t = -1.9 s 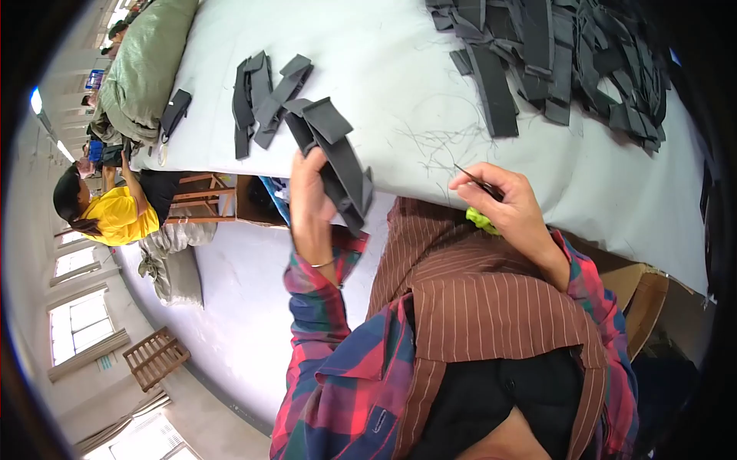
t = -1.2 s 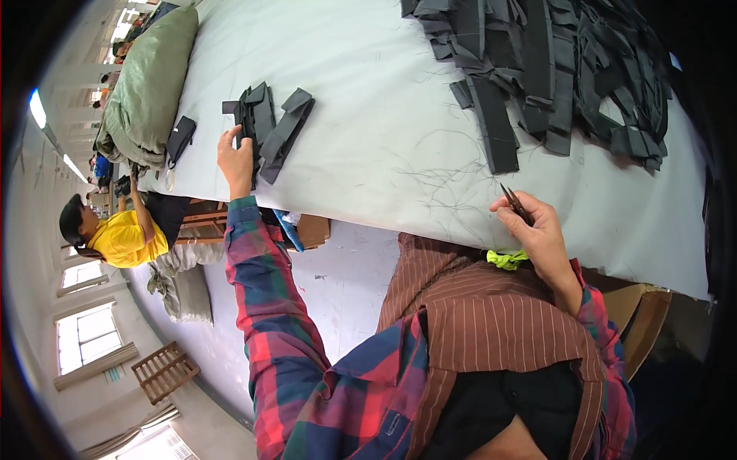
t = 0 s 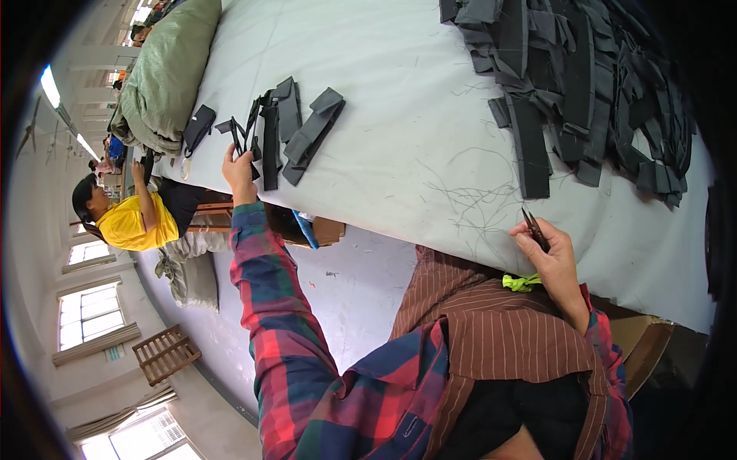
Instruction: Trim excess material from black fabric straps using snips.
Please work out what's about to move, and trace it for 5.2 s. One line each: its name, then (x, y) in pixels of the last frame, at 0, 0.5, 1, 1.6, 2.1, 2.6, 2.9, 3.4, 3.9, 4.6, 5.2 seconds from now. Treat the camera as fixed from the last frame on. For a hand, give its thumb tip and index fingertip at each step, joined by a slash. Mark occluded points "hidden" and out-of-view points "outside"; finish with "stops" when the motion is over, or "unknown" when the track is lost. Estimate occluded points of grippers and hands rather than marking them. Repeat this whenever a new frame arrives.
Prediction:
black thread snips with green ribbon: (537, 231) (532, 232) (532, 241) (544, 174) (562, 193) (538, 224) (542, 173) (514, 186) (503, 178) (518, 204) (510, 232)
black fabric strap: (245, 136) (251, 129) (252, 153) stops
black fabric strap: (313, 133) (313, 133) (314, 124) (292, 123) stops
black fabric strap: (529, 149) (529, 149) (529, 149) (528, 144) (533, 172) (489, 186) (460, 170) (455, 169) (465, 177) (471, 192) (477, 203)
black fabric strap: (500, 112) (500, 112) (500, 112) (500, 112) (520, 160) (532, 172) stops
left hand: (248, 153)/(235, 143) (253, 146)/(241, 130) (313, 139)/(293, 124) (476, 214)/(485, 170) (473, 181)/(491, 163) (485, 174)/(496, 164) (445, 160)/(477, 154) (438, 176)/(465, 178) (453, 190)/(476, 190) (469, 213)/(473, 180) (482, 219)/(481, 185)
right hand: (519, 238)/(515, 237) (517, 238)/(514, 238) (518, 246)/(513, 246) (530, 185)/(547, 157) (536, 210)/(538, 163) (518, 231)/(517, 212) (536, 182)/(540, 162) (514, 194)/(515, 175) (512, 184)/(510, 171) (516, 210)/(517, 193) (513, 236)/(509, 224)

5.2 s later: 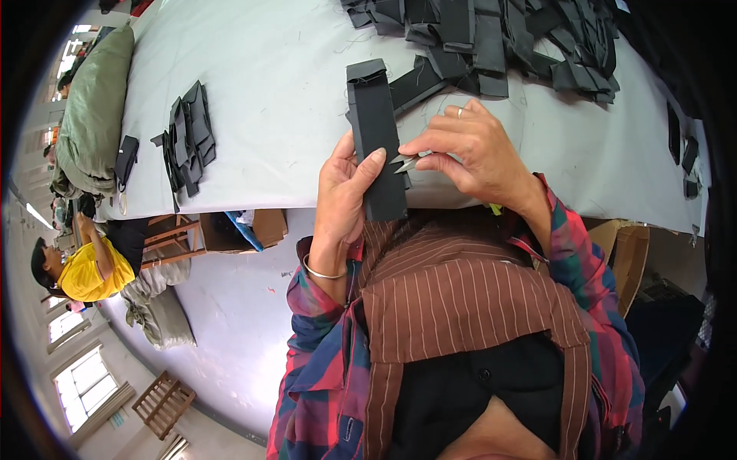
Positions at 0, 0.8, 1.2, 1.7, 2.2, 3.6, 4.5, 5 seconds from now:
black thread snips with green ribbon: (417, 159) (431, 113) (420, 116) (468, 89) (447, 113) (457, 83) (424, 149) (422, 158)
black fabric strap: (375, 140) (395, 152) (405, 152) (419, 157) (379, 100) (393, 122) (388, 153) (388, 159)
left hand: (384, 154)/(378, 124) (411, 178)/(401, 138) (417, 185)/(405, 142) (387, 204)/(402, 149) (387, 123)/(393, 89) (377, 160)/(369, 143) (376, 166)/(377, 149) (377, 172)/(380, 160)
right hand: (423, 162)/(413, 150) (427, 118)/(433, 110) (416, 122)/(421, 112) (446, 91)/(453, 79) (417, 129)/(417, 124) (416, 95)/(428, 107) (426, 161)/(424, 142) (426, 168)/(425, 153)

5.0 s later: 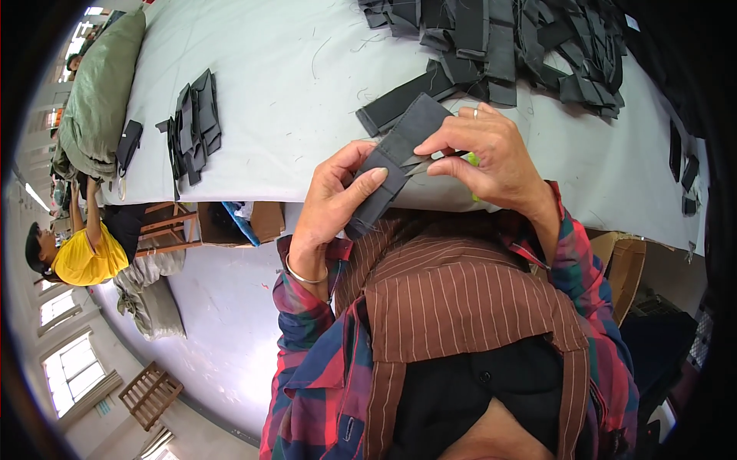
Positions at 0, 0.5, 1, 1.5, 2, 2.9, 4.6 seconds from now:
black thread snips with green ribbon: (430, 159) (415, 143) (421, 140) (447, 119) (443, 145) (431, 163) (442, 135)
black fabric strap: (395, 159) (392, 171) (382, 156) (296, 84) (359, 132) (360, 130) (400, 200)
left hand: (384, 171)/(387, 159) (390, 178)/(386, 172) (381, 175)/(374, 167) (338, 152)/(331, 144) (384, 168)/(388, 156) (381, 148)/(398, 163) (383, 147)/(400, 129)
right hand: (433, 169)/(433, 154) (419, 152)/(417, 134) (416, 146)/(424, 137) (428, 129)/(431, 112) (430, 162)/(424, 135) (430, 165)/(430, 152) (442, 145)/(439, 128)

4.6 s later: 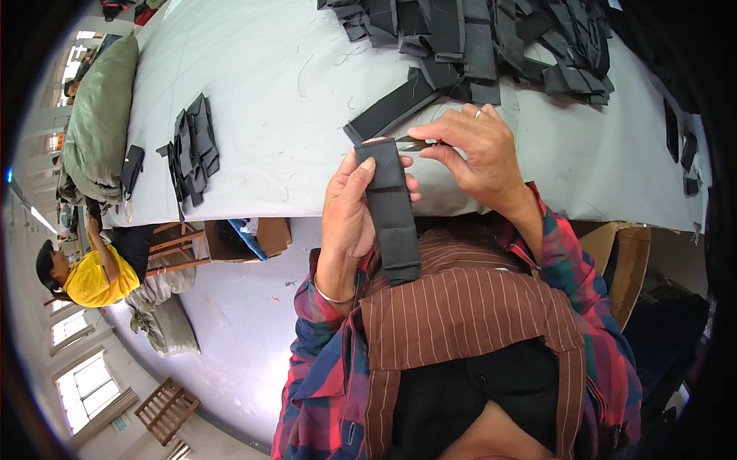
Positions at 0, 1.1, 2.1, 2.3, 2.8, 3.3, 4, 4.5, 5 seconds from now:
black thread snips with green ribbon: (424, 143) (415, 128) (401, 182) (385, 192) (394, 189) (405, 156) (432, 214) (444, 177) (416, 209)
black fabric strap: (389, 209) (399, 207) (386, 212) (392, 221) (391, 224) (394, 225) (386, 225) (399, 232) (383, 227)
left hand: (368, 159)/(384, 140) (357, 147)/(389, 139) (339, 151)/(365, 150) (333, 149)/(364, 152) (331, 154)/(360, 159) (345, 153)/(368, 150) (352, 190)/(353, 163) (375, 207)/(384, 181) (362, 200)/(377, 179)
right hand: (426, 152)/(421, 135) (407, 132)/(405, 123) (398, 193)/(397, 177) (384, 201)/(384, 185) (397, 198)/(394, 183) (393, 181)/(395, 159) (418, 216)/(435, 207) (425, 210)/(412, 195) (399, 238)/(395, 228)

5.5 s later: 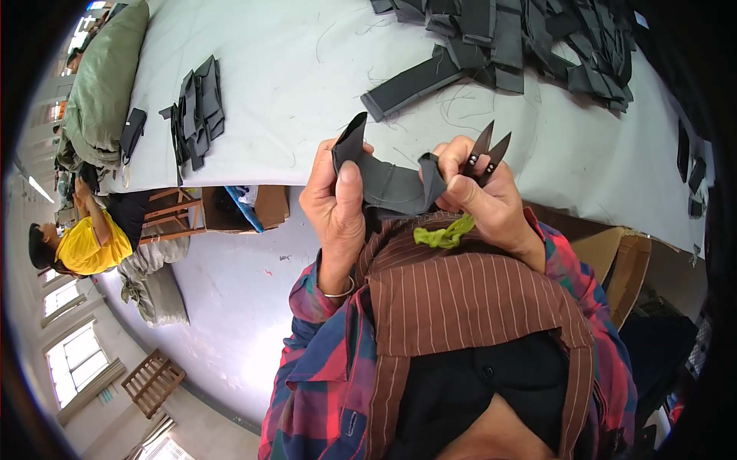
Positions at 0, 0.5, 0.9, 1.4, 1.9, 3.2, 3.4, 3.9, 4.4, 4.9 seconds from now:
black thread snips with green ribbon: (485, 156) (427, 187) (456, 151) (470, 122) (442, 146) (454, 146) (449, 157) (471, 114) (455, 106) (448, 109)
black fabric strap: (389, 184) (392, 158) (390, 144) (383, 144) (374, 149) (366, 103) (367, 99) (397, 139) (402, 150) (404, 159)
left hand: (347, 158)/(360, 138) (388, 144)/(374, 103) (386, 172)/(370, 103) (374, 169)/(386, 116) (371, 168)/(384, 116) (328, 112)/(323, 96) (343, 107)/(330, 87) (379, 119)/(356, 80) (391, 131)/(365, 87) (385, 135)/(370, 94)
right hand: (452, 178)/(451, 186) (406, 193)/(413, 180) (422, 164)/(439, 163) (453, 120)/(445, 102) (442, 152)/(439, 134) (420, 156)/(430, 148) (416, 169)/(428, 161) (455, 133)/(454, 99) (454, 118)/(450, 93) (449, 119)/(445, 101)

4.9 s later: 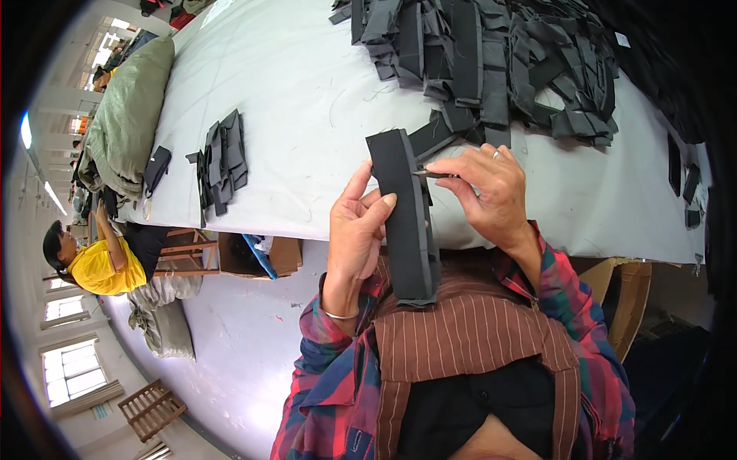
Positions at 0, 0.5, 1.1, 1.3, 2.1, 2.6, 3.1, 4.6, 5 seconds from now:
black thread snips with green ribbon: (440, 174) (434, 155) (443, 158) (444, 166) (442, 208) (419, 201) (409, 204) (432, 194) (427, 206)
black fabric strap: (405, 217) (410, 229) (412, 241) (421, 242) (398, 221) (402, 219) (403, 222) (389, 220) (372, 214)
left hand: (389, 198)/(376, 160) (402, 211)/(385, 163) (407, 222)/(396, 177) (421, 233)/(408, 188) (388, 206)/(375, 184) (400, 213)/(389, 175) (401, 216)/(392, 180) (343, 197)/(369, 175) (360, 207)/(346, 178)
right hand: (441, 182)/(437, 167) (429, 165)/(430, 147) (424, 172)/(427, 160) (422, 176)/(427, 171) (426, 224)/(419, 206) (420, 212)/(416, 195) (409, 209)/(410, 199) (418, 200)/(417, 187) (418, 213)/(416, 197)

